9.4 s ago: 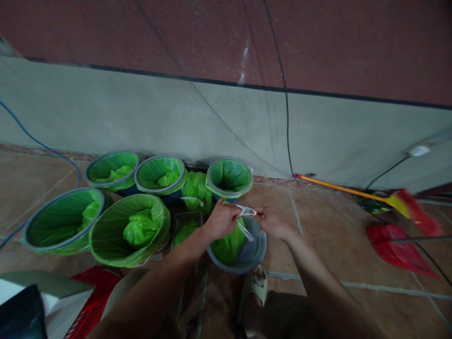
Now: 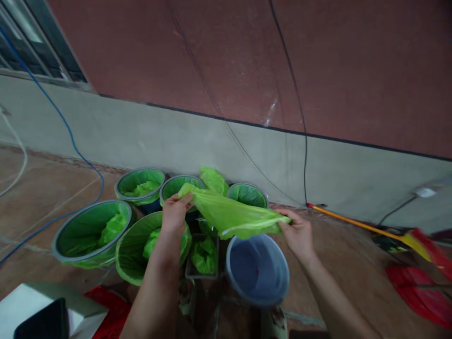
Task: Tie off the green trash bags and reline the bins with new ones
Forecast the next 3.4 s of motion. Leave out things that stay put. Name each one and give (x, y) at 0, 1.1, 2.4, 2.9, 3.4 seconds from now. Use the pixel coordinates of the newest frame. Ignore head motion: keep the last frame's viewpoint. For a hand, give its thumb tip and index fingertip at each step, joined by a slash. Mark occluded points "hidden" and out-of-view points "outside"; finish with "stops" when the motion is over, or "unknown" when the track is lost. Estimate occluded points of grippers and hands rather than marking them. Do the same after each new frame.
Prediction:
empty translucent green trash bag: (232, 215) (271, 240) (278, 220) (286, 229) (290, 221)
right hand: (278, 222)/(271, 213) (297, 235)/(286, 221) (341, 226)/(333, 219) (346, 225)/(344, 225) (350, 227)/(347, 223)

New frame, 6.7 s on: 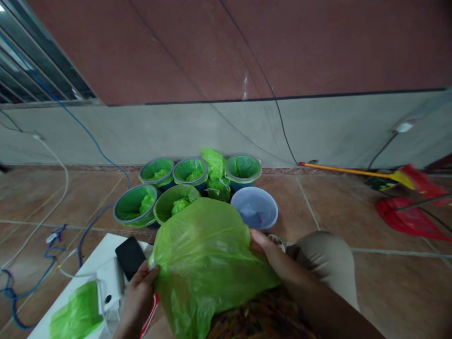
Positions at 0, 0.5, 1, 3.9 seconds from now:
empty translucent green trash bag: (206, 262) (223, 208) (251, 174) (250, 205)
left hand: (166, 267)/(163, 256) (178, 205)/(171, 191) (199, 190)/(204, 176) (250, 198)/(249, 199)

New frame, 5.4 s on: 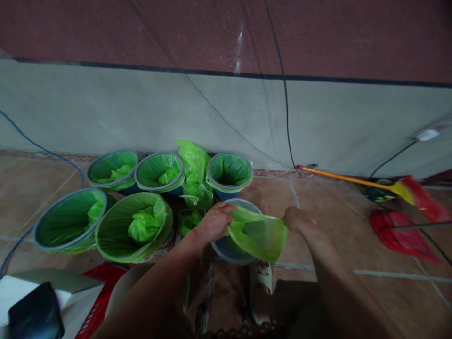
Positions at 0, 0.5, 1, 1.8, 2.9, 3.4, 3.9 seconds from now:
empty translucent green trash bag: (258, 234) (245, 248) (238, 242) (237, 245) (240, 246) stops
left hand: (225, 224)/(228, 230) (230, 238)/(228, 242) (223, 225)/(223, 220) (222, 211)/(224, 210) (232, 210)/(234, 209) (226, 209)/(228, 211) (223, 210)/(225, 213)
right hand: (283, 222)/(282, 223) (250, 225)/(246, 225) unknown

